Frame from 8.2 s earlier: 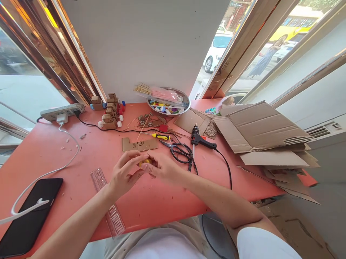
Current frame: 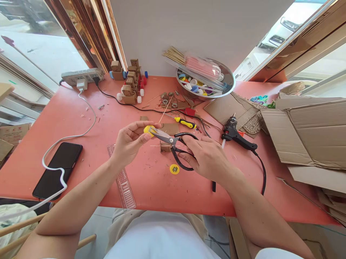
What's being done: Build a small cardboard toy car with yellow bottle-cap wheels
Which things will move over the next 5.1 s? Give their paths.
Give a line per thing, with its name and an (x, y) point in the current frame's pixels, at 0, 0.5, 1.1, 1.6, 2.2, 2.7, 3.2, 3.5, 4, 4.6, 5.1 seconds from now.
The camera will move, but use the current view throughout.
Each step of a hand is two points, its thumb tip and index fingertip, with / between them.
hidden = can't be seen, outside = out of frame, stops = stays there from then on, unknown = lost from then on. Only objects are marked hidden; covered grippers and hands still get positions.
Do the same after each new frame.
yellow bottle cap: (150, 131) (146, 131) (149, 132) (150, 138) (148, 133) (146, 130) (147, 130) (150, 135) (146, 126) (145, 123) (146, 124)
black-handled scissors: (175, 143) (171, 147) (176, 145) (191, 145) (174, 146) (171, 148) (183, 151) (171, 147) (199, 129) (214, 126) (173, 144)
left hand: (154, 133)/(154, 125) (151, 133)/(150, 122) (153, 137)/(140, 98) (151, 142)/(153, 109) (150, 137)/(149, 126) (149, 133)/(148, 123) (149, 134)/(147, 125) (153, 139)/(151, 130) (148, 129)/(144, 120) (144, 116)/(148, 113) (146, 120)/(146, 119)
right hand: (176, 149)/(176, 145) (174, 152)/(173, 149) (174, 153)/(170, 150) (183, 155)/(185, 151) (174, 153)/(175, 148) (170, 155)/(170, 158) (173, 166)/(172, 157) (170, 156)/(170, 151) (199, 141)/(182, 140) (211, 132)/(175, 138) (172, 153)/(172, 147)

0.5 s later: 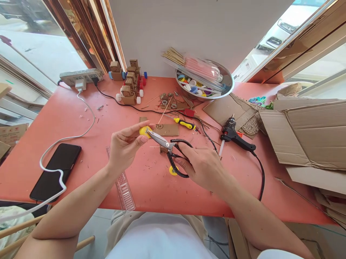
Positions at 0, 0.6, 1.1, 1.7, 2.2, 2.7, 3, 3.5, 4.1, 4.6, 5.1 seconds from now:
yellow bottle cap: (145, 132) (148, 133) (150, 139) (147, 135) (146, 132) (147, 131) (150, 136) (145, 128) (144, 124) (146, 124) (150, 130)
black-handled scissors: (171, 147) (175, 146) (190, 146) (173, 147) (171, 149) (183, 152) (170, 148) (198, 130) (213, 127) (173, 145) (170, 146)
left hand: (151, 135)/(149, 123) (153, 138)/(140, 99) (150, 143)/(153, 110) (149, 139)/(149, 127) (148, 135)/(148, 125) (148, 135)/(146, 126) (153, 140)/(151, 131) (147, 130)/(143, 121) (144, 117)/(148, 114) (146, 121)/(145, 120) (152, 130)/(148, 127)
right hand: (174, 153)/(172, 150) (174, 154)/(170, 151) (182, 156)/(184, 152) (173, 154)/(175, 149) (169, 157)/(169, 159) (173, 167)/(172, 158) (169, 157)/(170, 152) (198, 142)/(181, 141) (210, 133)/(175, 139) (172, 154)/(172, 148) (171, 152)/(171, 147)

